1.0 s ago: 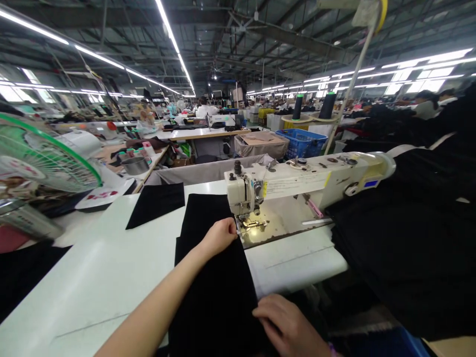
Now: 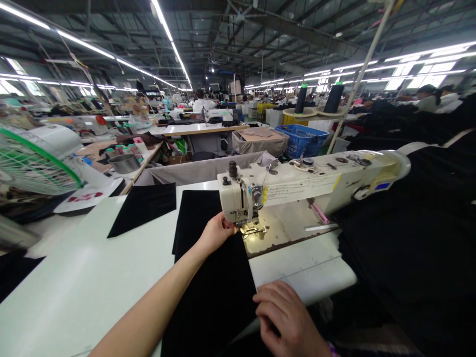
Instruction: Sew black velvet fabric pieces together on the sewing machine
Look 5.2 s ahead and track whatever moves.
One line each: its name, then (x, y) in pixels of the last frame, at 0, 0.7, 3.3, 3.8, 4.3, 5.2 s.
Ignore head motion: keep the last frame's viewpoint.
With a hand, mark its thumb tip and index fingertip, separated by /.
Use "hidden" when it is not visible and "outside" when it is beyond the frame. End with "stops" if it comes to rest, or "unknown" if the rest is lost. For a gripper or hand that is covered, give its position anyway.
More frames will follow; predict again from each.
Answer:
black velvet fabric piece: (213, 296) (207, 269) (155, 243) (155, 243) (155, 243) (156, 253)
black velvet fabric piece: hidden hidden (249, 302) (244, 311) (239, 319) (273, 274)
left hand: (233, 231)/(231, 228) (241, 314)/(255, 302) (222, 258)/(221, 264) unknown
right hand: (271, 317)/(256, 319) (261, 298)/(247, 296) (322, 284)/(276, 256) unknown

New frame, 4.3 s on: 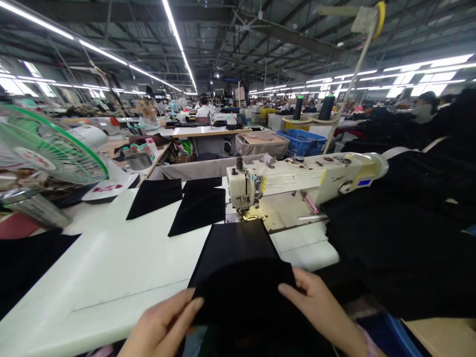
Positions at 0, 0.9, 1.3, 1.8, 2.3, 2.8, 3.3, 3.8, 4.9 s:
black velvet fabric piece: (199, 210) (180, 227) (186, 229) (180, 231) (175, 216) hidden hidden hidden hidden
black velvet fabric piece: (242, 278) (269, 250) (269, 247) (265, 242) (265, 242) (258, 263) (259, 260) (253, 276) (239, 265)
left hand: (207, 287)/(203, 306) (213, 213)/(212, 211) (218, 204)/(216, 199) (215, 201)/(211, 196) (192, 246)/(187, 225) (226, 217)/(217, 224) (240, 224)/(238, 225) (223, 244)/(217, 252) (207, 243)/(203, 239)
right hand: (277, 282)/(270, 282) (221, 245)/(210, 237) (210, 251)/(203, 241) (214, 248)/(203, 241) (218, 246)/(209, 237) (292, 225)/(293, 221) (291, 230)/(290, 231) (282, 237)/(281, 241) (259, 226)/(257, 229)

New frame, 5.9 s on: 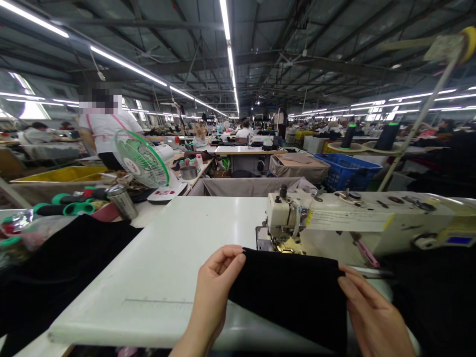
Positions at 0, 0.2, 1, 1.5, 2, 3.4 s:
black velvet fabric piece: (290, 296) (288, 297) (284, 297) (282, 290) (284, 290) (254, 290)
left hand: (245, 255)/(242, 255) (240, 257)/(237, 262) (239, 252)/(234, 255) (235, 257)/(223, 253) unknown
right hand: (342, 277)/(339, 271) (340, 283)/(342, 277) (337, 286)/(337, 282) (332, 272)/(330, 275) (328, 270)/(325, 265) (307, 332)/(292, 326)

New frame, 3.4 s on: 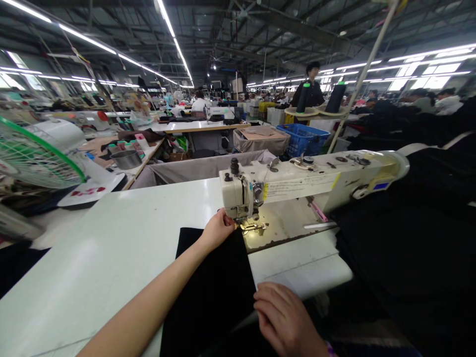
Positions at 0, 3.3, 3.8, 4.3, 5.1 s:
black velvet fabric piece: (210, 290) (181, 217) stops
black velvet fabric piece: hidden (236, 294) (243, 226) (241, 295) (240, 293)
left hand: (234, 228)/(232, 223) (226, 250)/(213, 242) unknown
right hand: (268, 311)/(253, 313) (314, 268)/(278, 240) unknown

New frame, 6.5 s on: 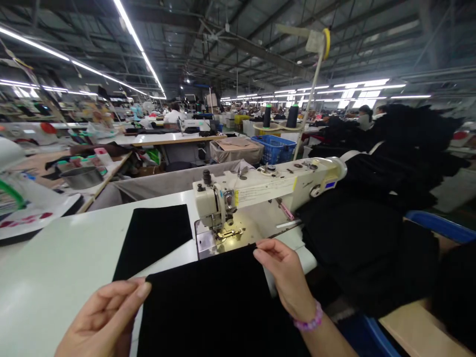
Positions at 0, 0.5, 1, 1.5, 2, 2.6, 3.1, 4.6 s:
black velvet fabric piece: (152, 236) (152, 236) (152, 236) (152, 236) (152, 236) (152, 236) (152, 236) (125, 218)
black velvet fabric piece: (208, 307) (180, 321) (187, 323) (188, 309) (184, 284) (180, 244) (175, 231) (166, 271)
left hand: (151, 290)/(130, 290) (159, 251)/(146, 253) (208, 248)/(208, 249) (209, 238)/(209, 234) (218, 329)/(234, 309) (214, 269)/(221, 257) (208, 242)/(214, 235) (175, 225)/(171, 227)
right hand: (253, 253)/(256, 251) (246, 302)/(242, 305) (244, 324)/(234, 330) (243, 313)/(229, 316) (243, 306)/(225, 303) (226, 259)/(217, 259) (225, 262)/(217, 254) (215, 274)/(201, 270)

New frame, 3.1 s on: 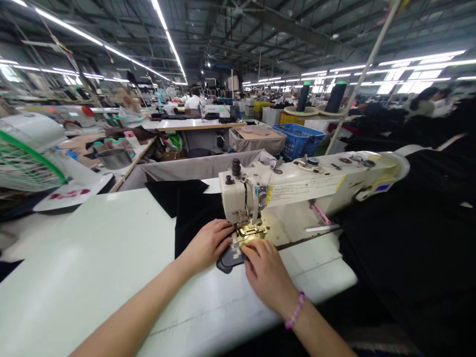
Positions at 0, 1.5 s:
black velvet fabric piece: (171, 192) (150, 202)
black velvet fabric piece: (197, 220) (188, 258)
left hand: (230, 235)/(236, 229) (197, 212)/(193, 213)
right hand: (248, 260)/(240, 250) (236, 268)/(222, 263)

